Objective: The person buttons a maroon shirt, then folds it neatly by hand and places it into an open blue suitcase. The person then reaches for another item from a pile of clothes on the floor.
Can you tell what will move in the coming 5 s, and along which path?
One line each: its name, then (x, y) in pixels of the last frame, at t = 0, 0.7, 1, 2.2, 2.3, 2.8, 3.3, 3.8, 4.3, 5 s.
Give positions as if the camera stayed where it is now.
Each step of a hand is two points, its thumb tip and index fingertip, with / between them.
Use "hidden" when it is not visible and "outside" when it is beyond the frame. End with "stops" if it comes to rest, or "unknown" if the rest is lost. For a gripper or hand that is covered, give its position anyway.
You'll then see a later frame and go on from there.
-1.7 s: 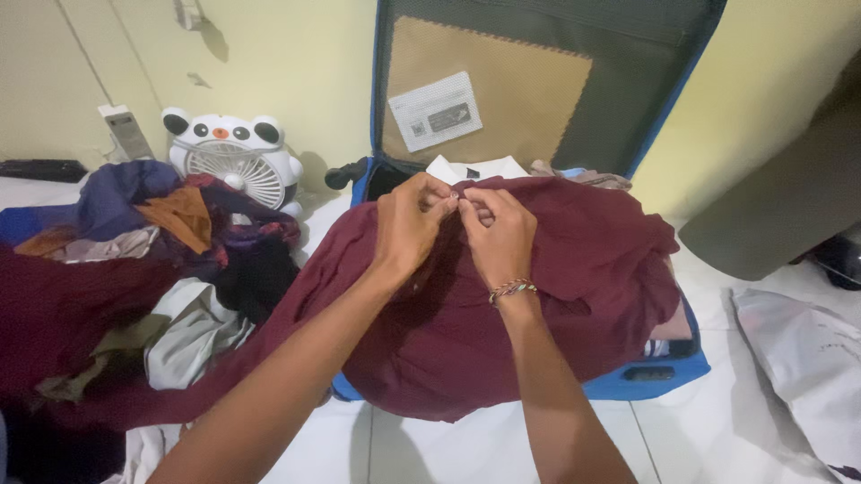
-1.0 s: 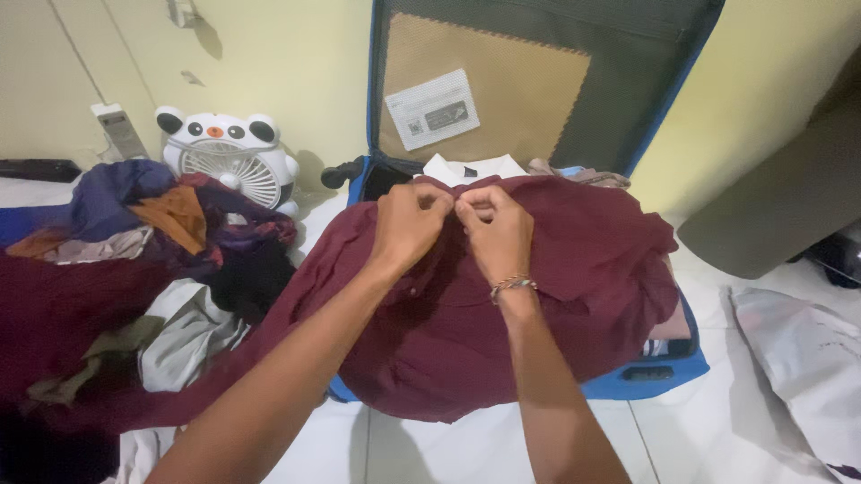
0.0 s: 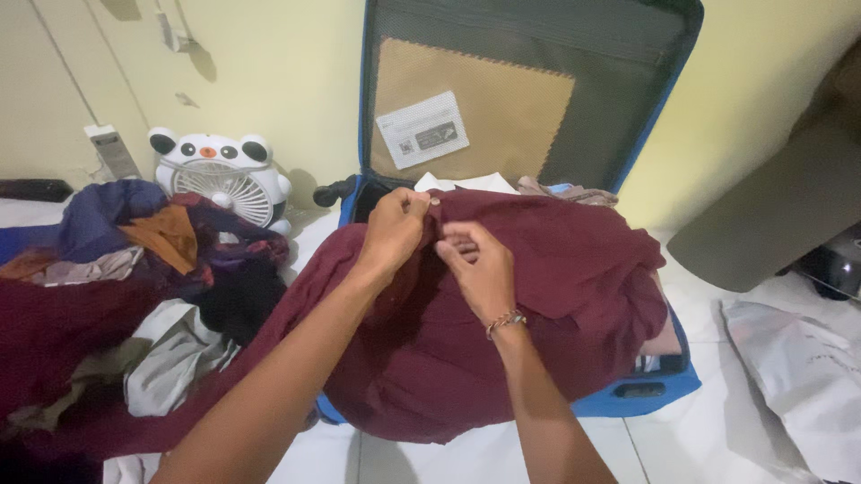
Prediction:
maroon button-up shirt: (468, 315) (469, 313) (470, 314) (470, 314) (470, 315) (471, 313) (471, 313) (473, 311) (469, 316) (461, 278)
left hand: (424, 195)/(424, 206) (397, 204)/(380, 209) (421, 206)/(407, 209) (445, 216)/(439, 230) (445, 217)/(440, 229) (449, 220)/(446, 228) (448, 215)/(457, 228) (445, 207)/(446, 227) (456, 257)/(446, 253) (410, 108)/(408, 117)
right hand: (439, 245)/(446, 229) (494, 237)/(490, 226) (488, 233)/(485, 228) (455, 227)/(460, 216) (457, 228)/(460, 219) (472, 224)/(465, 220) (456, 227)/(465, 221) (462, 225)/(458, 217) (501, 202)/(514, 196) (481, 142)/(476, 132)

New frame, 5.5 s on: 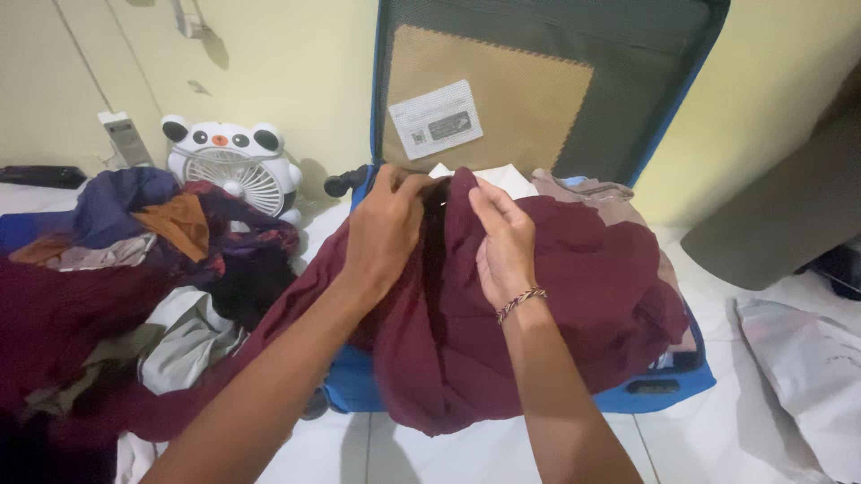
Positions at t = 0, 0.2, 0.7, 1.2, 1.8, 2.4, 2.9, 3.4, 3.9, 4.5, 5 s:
left hand: (419, 198)/(429, 180) (428, 192)/(432, 171) (424, 206)/(432, 185) (417, 201)/(416, 194) (401, 197)/(391, 198) (416, 203)/(419, 210) (420, 203)/(421, 211) (427, 208)/(420, 216) (435, 212)/(424, 222) (415, 183)/(421, 200) (439, 238)/(438, 235)
right hand: (477, 195)/(470, 180) (461, 197)/(466, 190) (451, 199)/(450, 197) (438, 209)/(443, 203) (475, 199)/(474, 194) (429, 209)/(443, 201) (432, 216)/(439, 205) (450, 217)/(438, 213) (438, 219)/(451, 222) (415, 263)/(451, 237) (477, 216)/(485, 204)

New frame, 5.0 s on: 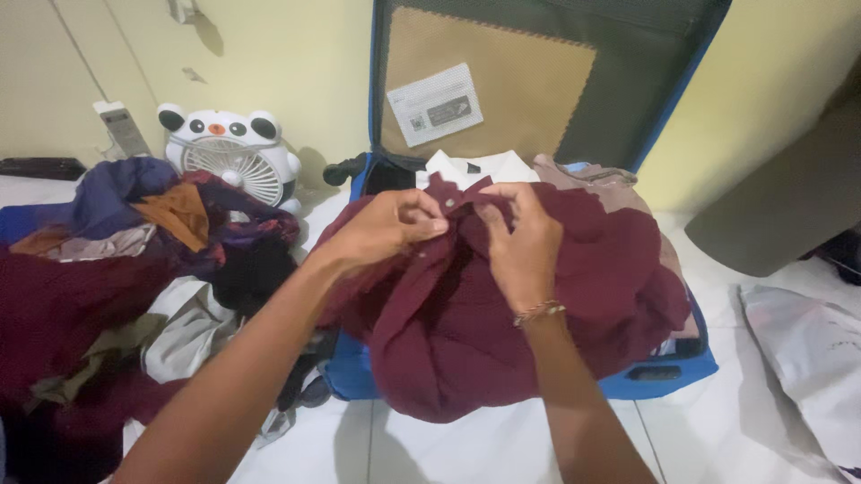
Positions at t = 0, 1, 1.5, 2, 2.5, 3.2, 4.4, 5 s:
left hand: (442, 226)/(441, 223) (393, 174)/(376, 177) (433, 139)/(454, 154) (450, 187)/(443, 195) (442, 214)/(443, 227) (446, 206)/(438, 222) (448, 214)/(446, 222) (418, 164)/(430, 176)
right hand: (480, 204)/(489, 191) (540, 192)/(532, 190) (504, 146)/(496, 135) (476, 182)/(477, 177) (456, 207)/(461, 199) (476, 212)/(468, 209) (454, 228)/(471, 232) (431, 250)/(461, 229)

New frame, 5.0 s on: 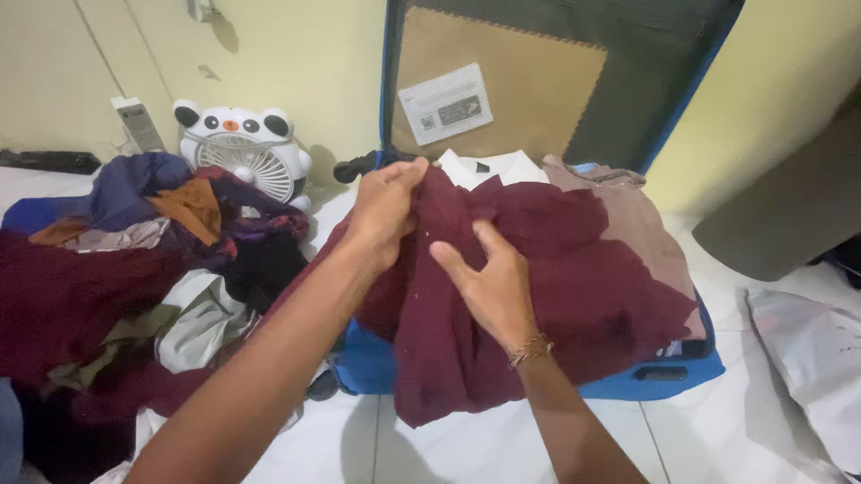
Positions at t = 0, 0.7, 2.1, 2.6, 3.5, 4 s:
maroon button-up shirt: (482, 289) (486, 286) (484, 270) (480, 283) stops
left hand: (425, 160)/(437, 173) (413, 212)/(415, 194) (396, 139)/(398, 156) (459, 191)/(456, 201) (457, 192)/(446, 204) (458, 198)/(457, 214)
right hand: (438, 247)/(468, 226) (530, 176)/(529, 168) (564, 152)/(548, 153) (477, 193)/(474, 191) (490, 199)/(475, 198) (466, 205)/(474, 207)

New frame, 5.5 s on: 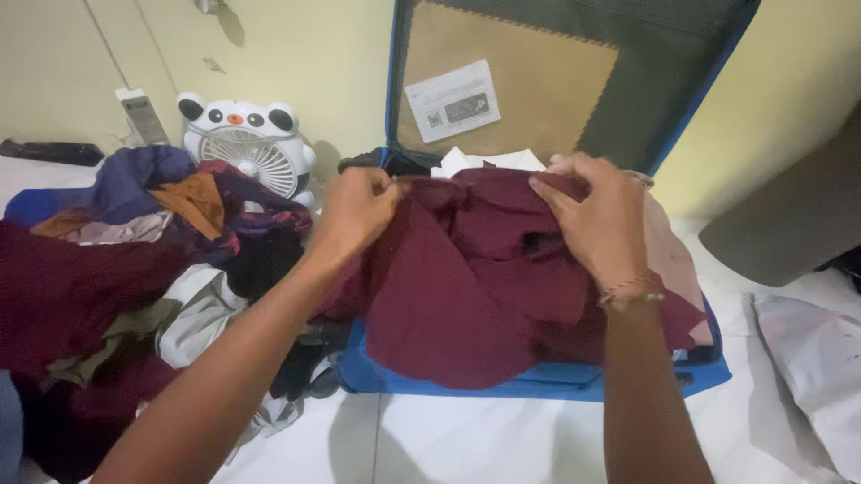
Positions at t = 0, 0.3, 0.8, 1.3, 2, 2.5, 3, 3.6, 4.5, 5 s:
left hand: (401, 184)/(389, 199) (433, 170)/(421, 181) (461, 172)/(462, 188) (467, 195)/(452, 203) (469, 194)/(461, 204) (464, 196)/(466, 208) (448, 185)/(462, 195) (450, 241)/(428, 229) (467, 176)/(469, 190) (448, 181)/(441, 200)
right hand: (532, 184)/(549, 172) (500, 207)/(494, 203) (489, 191)/(492, 209) (483, 199)/(490, 184) (497, 202)/(485, 200) (474, 203)/(480, 201) (473, 212)/(473, 194) (553, 181)/(537, 175) (519, 203)/(514, 204) (595, 176)/(576, 171)

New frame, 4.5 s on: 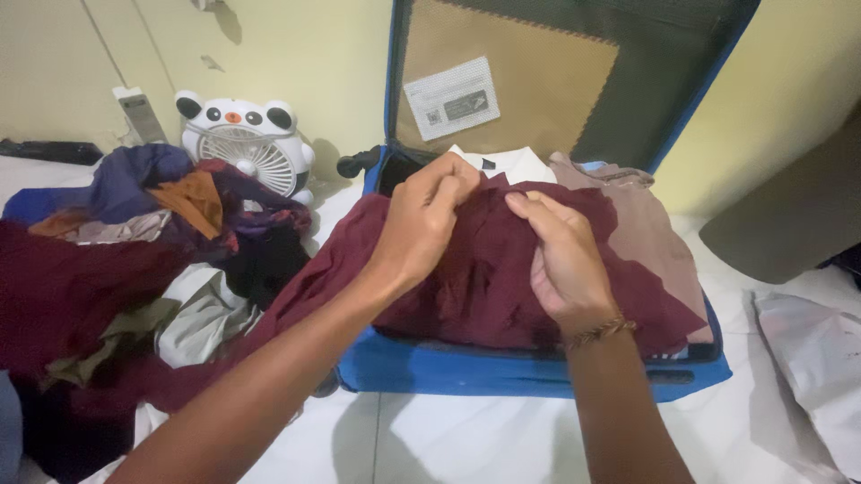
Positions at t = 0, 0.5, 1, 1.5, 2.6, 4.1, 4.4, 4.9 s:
maroon button-up shirt: (487, 269) (489, 271) (488, 271) (488, 271) (486, 271) (481, 261) (509, 175) (487, 5)
left hand: (466, 172)/(468, 187) (447, 177)/(440, 197) (481, 189)/(481, 196) (483, 189)/(475, 201) (458, 225)/(470, 238) (344, 146)/(344, 148) outside outside
right hand: (518, 199)/(514, 200) (594, 172)/(576, 167) (497, 204)/(508, 191) (523, 194)/(502, 193) (471, 233)/(468, 226) (647, 151)/(655, 152) outside outside

